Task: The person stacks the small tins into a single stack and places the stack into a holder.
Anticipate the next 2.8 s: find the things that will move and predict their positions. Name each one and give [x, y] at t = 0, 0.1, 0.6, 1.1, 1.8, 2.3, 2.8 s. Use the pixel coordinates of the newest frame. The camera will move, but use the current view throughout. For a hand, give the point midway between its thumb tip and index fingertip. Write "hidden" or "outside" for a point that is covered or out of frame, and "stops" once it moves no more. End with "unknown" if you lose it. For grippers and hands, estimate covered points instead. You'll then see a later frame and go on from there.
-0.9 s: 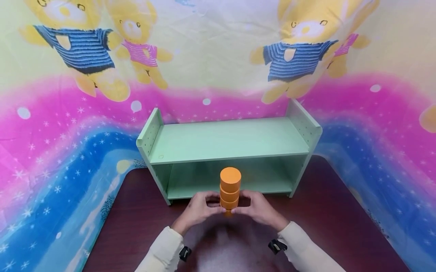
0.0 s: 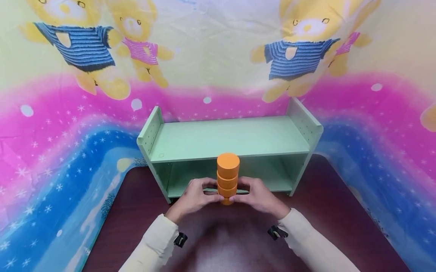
stack of orange tins: [228, 178] [227, 176] [226, 165] [226, 152] [226, 139] [225, 133] [226, 128]
left hand: [225, 193] [224, 191] [224, 181] [224, 169] [224, 156] [225, 149] [226, 144]
right hand: [231, 192] [231, 190] [231, 180] [230, 168] [230, 156] [230, 150] [230, 144]

